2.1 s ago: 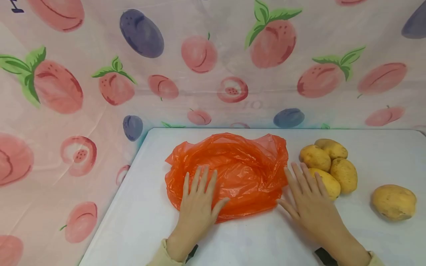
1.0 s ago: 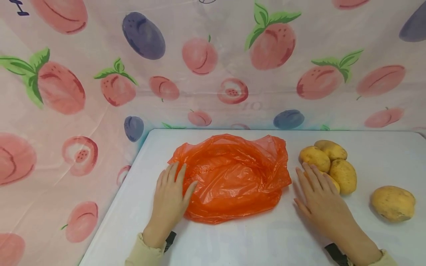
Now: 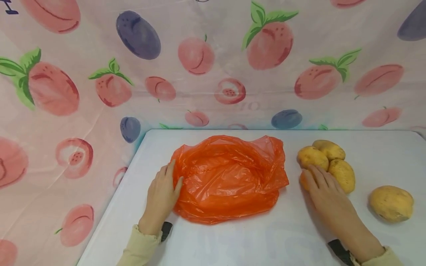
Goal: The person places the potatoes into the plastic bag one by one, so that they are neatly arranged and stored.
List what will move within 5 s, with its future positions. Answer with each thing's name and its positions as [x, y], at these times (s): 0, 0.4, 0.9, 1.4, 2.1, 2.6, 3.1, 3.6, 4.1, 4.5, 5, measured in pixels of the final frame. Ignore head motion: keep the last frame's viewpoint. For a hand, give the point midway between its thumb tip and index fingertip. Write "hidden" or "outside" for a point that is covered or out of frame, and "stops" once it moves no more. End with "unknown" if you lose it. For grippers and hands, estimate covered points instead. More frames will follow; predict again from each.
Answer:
yellow potato: [315, 183] [315, 183] [314, 182] [310, 177] [311, 170] [305, 166] [289, 160] [264, 157] [239, 157] [223, 157] [214, 160]
right hand: [310, 181] [307, 184] [305, 186] [303, 179] [304, 174] [301, 168] [286, 162] [263, 159] [236, 158] [220, 160] [211, 163]

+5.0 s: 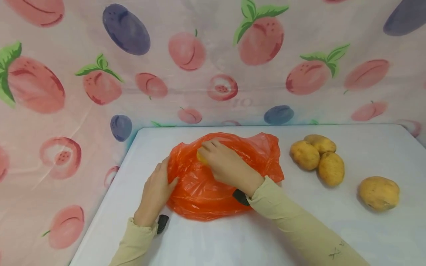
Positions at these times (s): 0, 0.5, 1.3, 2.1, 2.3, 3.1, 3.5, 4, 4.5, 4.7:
yellow potato: [208, 157] [201, 161] [198, 158] stops
right hand: [205, 160] [196, 163] [194, 157] [197, 156] [203, 155] [220, 156] [229, 158] [238, 160] [252, 160] [257, 159]

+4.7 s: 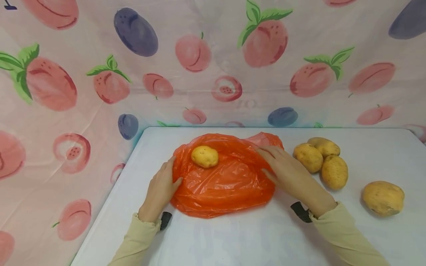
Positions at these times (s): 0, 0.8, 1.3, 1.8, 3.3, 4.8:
yellow potato: [335, 172] [335, 172] [335, 172] [335, 172] [337, 169] [300, 151]
right hand: [259, 160] [287, 161] [300, 161] [316, 166] [328, 167] [291, 152]

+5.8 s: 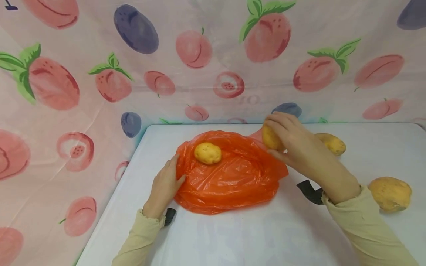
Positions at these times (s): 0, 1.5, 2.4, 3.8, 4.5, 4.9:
yellow potato: [275, 137] [237, 156] [233, 156] [230, 151] stops
right hand: [266, 139] [231, 159] [228, 159] [225, 152] [235, 156] [243, 159]

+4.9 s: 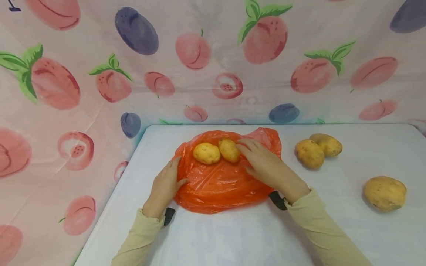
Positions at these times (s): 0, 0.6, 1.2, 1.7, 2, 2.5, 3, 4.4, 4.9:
yellow potato: [310, 154] [310, 154] [310, 154] [310, 154] [310, 154] [310, 154] [310, 154] [304, 150] [298, 145]
right hand: [241, 158] [255, 159] [271, 159] [284, 154] [288, 155] [294, 154] [298, 152] [296, 155] [290, 150]

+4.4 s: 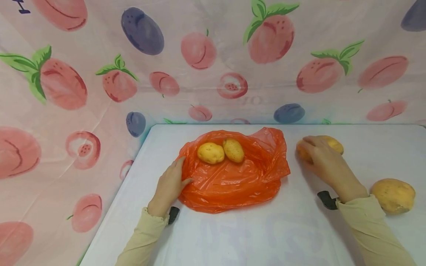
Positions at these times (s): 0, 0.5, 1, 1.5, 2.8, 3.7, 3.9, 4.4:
yellow potato: [310, 151] [304, 147] [299, 136] [284, 134] [238, 154] [223, 166] [219, 168] [213, 169]
right hand: [302, 156] [295, 151] [292, 141] [278, 140] [233, 161] [218, 173] [215, 173] [209, 176]

